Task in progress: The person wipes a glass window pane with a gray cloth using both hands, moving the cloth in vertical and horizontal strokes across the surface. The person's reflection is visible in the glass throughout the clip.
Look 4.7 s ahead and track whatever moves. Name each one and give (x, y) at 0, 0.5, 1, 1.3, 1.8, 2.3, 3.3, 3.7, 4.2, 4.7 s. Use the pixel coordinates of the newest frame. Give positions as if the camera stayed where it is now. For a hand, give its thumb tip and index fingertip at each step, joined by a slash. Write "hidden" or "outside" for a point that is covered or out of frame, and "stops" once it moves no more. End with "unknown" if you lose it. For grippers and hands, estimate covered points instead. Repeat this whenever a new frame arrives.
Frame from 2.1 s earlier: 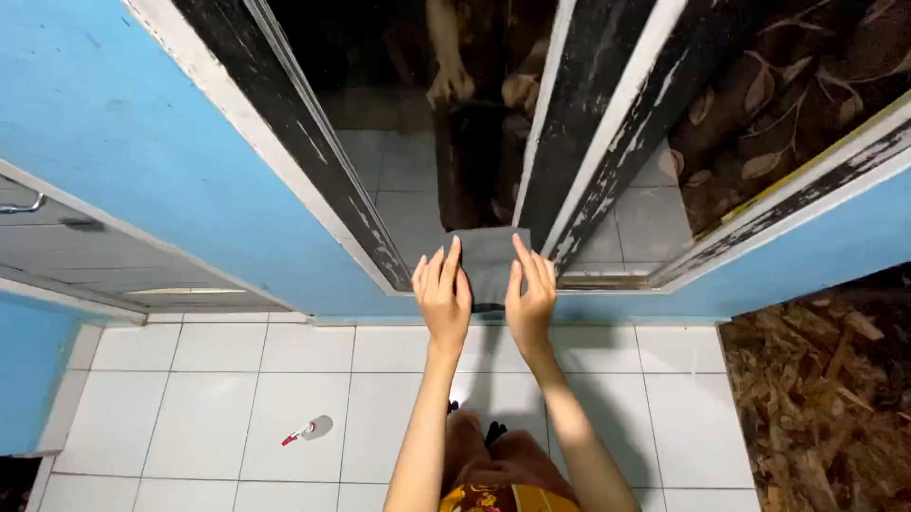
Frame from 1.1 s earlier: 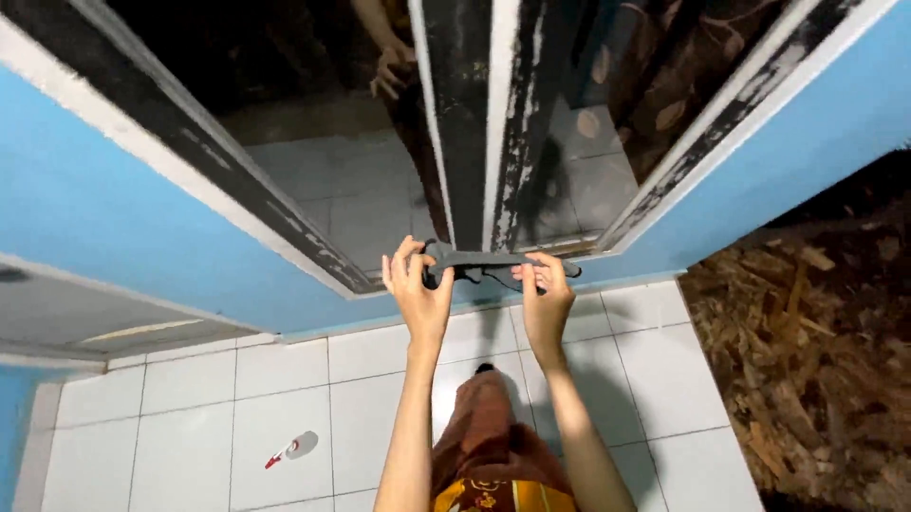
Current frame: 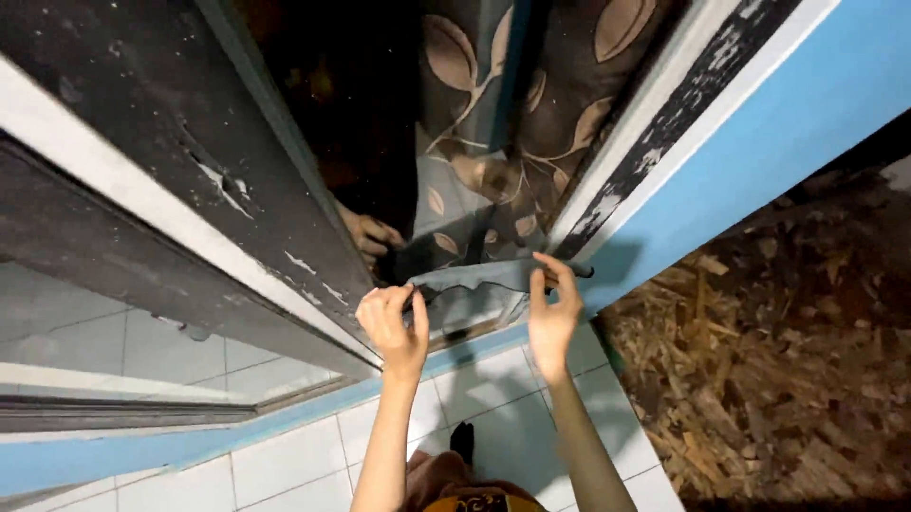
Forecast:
gray cloth: (484, 283) (487, 265) (498, 254) (502, 256) (501, 241) (529, 153) (553, 5) (566, 17) hidden outside
left hand: (413, 290)/(411, 290) (407, 272)/(412, 274) (442, 280)/(429, 259) (475, 282)/(463, 260) (482, 260)/(480, 236) (499, 183)/(494, 144) (495, 67)/outside (509, 75)/outside unknown
right hand: (540, 271)/(535, 255) (543, 238)/(541, 224) (541, 236)/(557, 234) (524, 260)/(531, 236) (521, 263)/(533, 226) (558, 185)/(593, 121) (549, 23)/outside (563, 41)/outside unknown

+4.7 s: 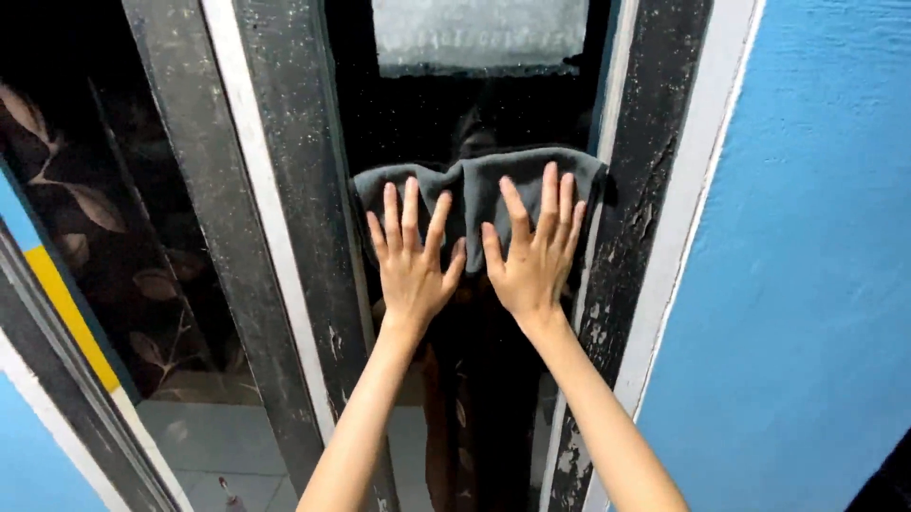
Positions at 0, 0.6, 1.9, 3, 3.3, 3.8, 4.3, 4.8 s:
gray cloth: (474, 203) (445, 97) (494, 44) (475, 83) (428, 61) (458, 225) (452, 200) (441, 37)
left hand: (462, 239)/(449, 193) (426, 141)/(400, 83) (491, 107)/(472, 38) (457, 138)/(435, 75) (428, 129)/(395, 71) (462, 264)/(424, 217) (430, 186)/(384, 138) (424, 15)/outside
right hand: (483, 224)/(505, 180) (458, 91)/(487, 25) (514, 5)/outside (500, 78)/(554, 2) (446, 33)/outside (480, 216)/(494, 161) (474, 237)/(500, 190) (459, 128)/(480, 77)

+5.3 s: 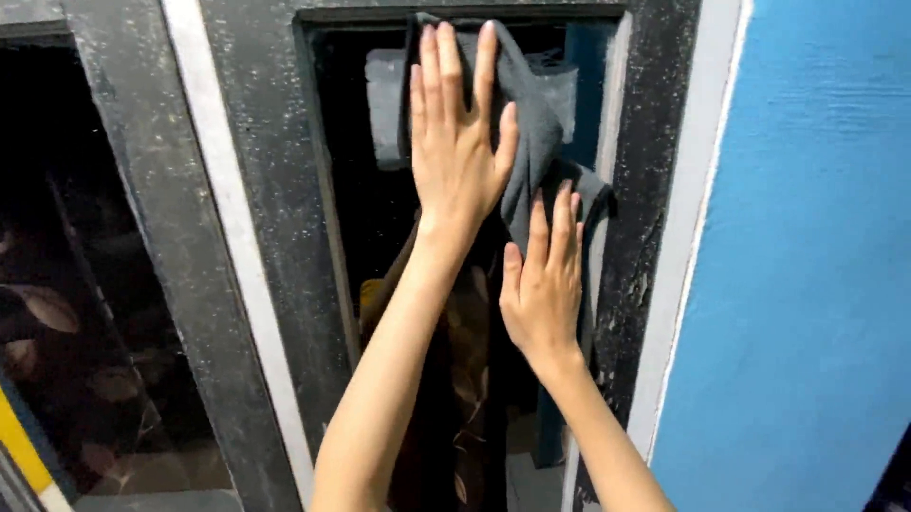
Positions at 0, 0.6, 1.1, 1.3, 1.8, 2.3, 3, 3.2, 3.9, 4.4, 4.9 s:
gray cloth: (521, 149) (554, 253) (500, 248) (462, 243) (458, 299) (464, 360) (435, 214) (406, 215) (496, 210) (511, 315) (461, 236)
left hand: (510, 103)/(486, 31) (557, 250)/(586, 201) (501, 226)/(503, 168) (447, 217)/(434, 159) (436, 274)/(413, 225) (442, 347)/(417, 307) (422, 233)/(402, 184) (380, 239)/(361, 209) (494, 227)/(482, 182) (493, 329)/(504, 289) (440, 261)/(421, 210)
right hand: (510, 245)/(538, 198) (508, 348)/(538, 317) (481, 358)/(521, 309) (470, 343)/(512, 291) (468, 381)/(504, 328) (482, 399)/(506, 356) (435, 223)/(435, 179) (395, 231)/(379, 196) (501, 217)/(521, 170) (508, 324)/(541, 281) (503, 228)/(518, 170)

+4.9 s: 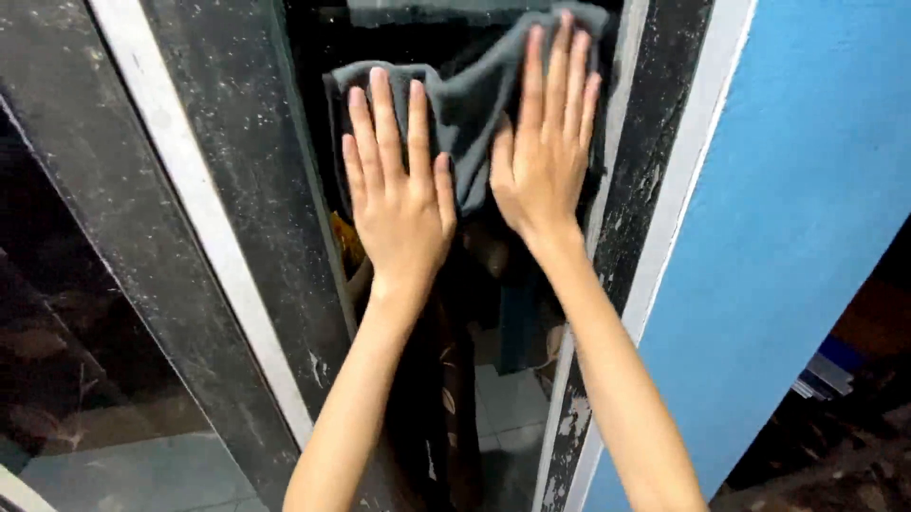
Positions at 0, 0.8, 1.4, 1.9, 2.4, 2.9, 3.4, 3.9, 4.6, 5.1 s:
gray cloth: (467, 121) (485, 264) (492, 111) (496, 40) (524, 153) (519, 22) (409, 97) (520, 86) (422, 147) (418, 25)
left hand: (447, 151)/(420, 83) (458, 288)/(438, 243) (454, 191)/(469, 141) (488, 145)/(467, 82) (509, 231)/(493, 186) (513, 112)/(501, 34) (431, 204)/(393, 146) (517, 175)/(496, 112) (443, 243)/(407, 193) (438, 144)/(385, 84)
right hand: (510, 115)/(539, 30) (509, 249)/(541, 192) (481, 40)/outside outside (507, 143)/(569, 56) outside (388, 59)/outside (527, 27)/outside (409, 121)/(422, 36) outside

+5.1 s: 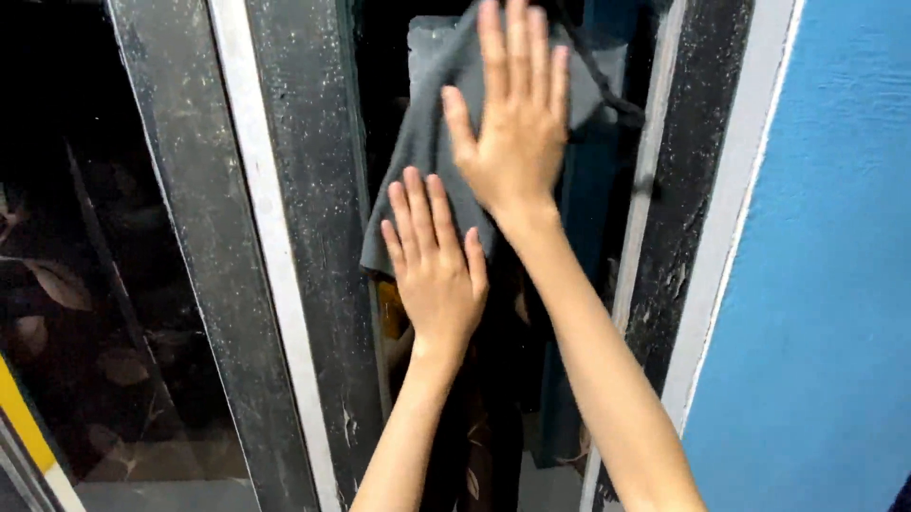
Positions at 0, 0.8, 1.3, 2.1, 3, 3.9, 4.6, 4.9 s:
gray cloth: (463, 139) (458, 204) (452, 254) (515, 226) (515, 192) (507, 364) (507, 317) (504, 342)
left hand: (472, 229)/(433, 181) (470, 299)/(430, 257) (467, 339)/(428, 299) (493, 311)/(475, 267) (496, 274)/(473, 225) (474, 376)/(447, 339) (473, 309)/(446, 260) (461, 332)/(429, 290)
right hand: (446, 87)/(489, 9) (441, 168)/(470, 98) (418, 233)/(430, 168) (528, 187)/(583, 141) (523, 146)/(578, 97) (521, 369)/(572, 325) (516, 346)/(574, 295) (516, 372)/(575, 322)

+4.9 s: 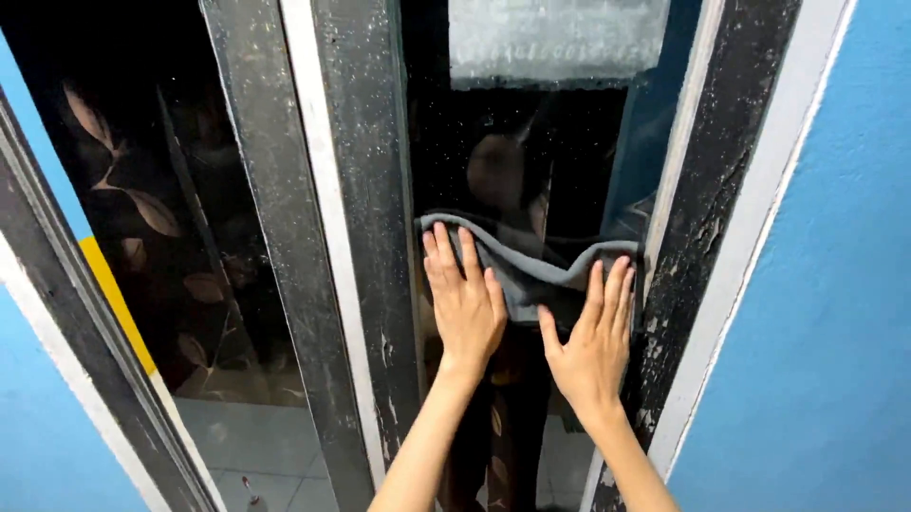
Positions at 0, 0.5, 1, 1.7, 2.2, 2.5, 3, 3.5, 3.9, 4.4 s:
gray cloth: (530, 279) (529, 150) (541, 52) (545, 138) (525, 120) (541, 73) (590, 103) (523, 175) (531, 106) (560, 91)
left hand: (491, 268)/(463, 228) (496, 101)/(460, 43) (495, 8)/outside (537, 113)/(546, 49) (493, 75)/(461, 6) (505, 15)/outside (586, 53)/outside (494, 160)/(472, 102) (502, 58)/outside (544, 25)/outside
right hand: (539, 308)/(598, 263) (537, 225)/(584, 171) (545, 183)/(581, 121) (529, 259)/(559, 226) (520, 246)/(544, 196) (525, 217)/(545, 178) (539, 250)/(559, 218) (519, 282)/(543, 252) (517, 250)/(536, 208) (529, 242)/(546, 199)

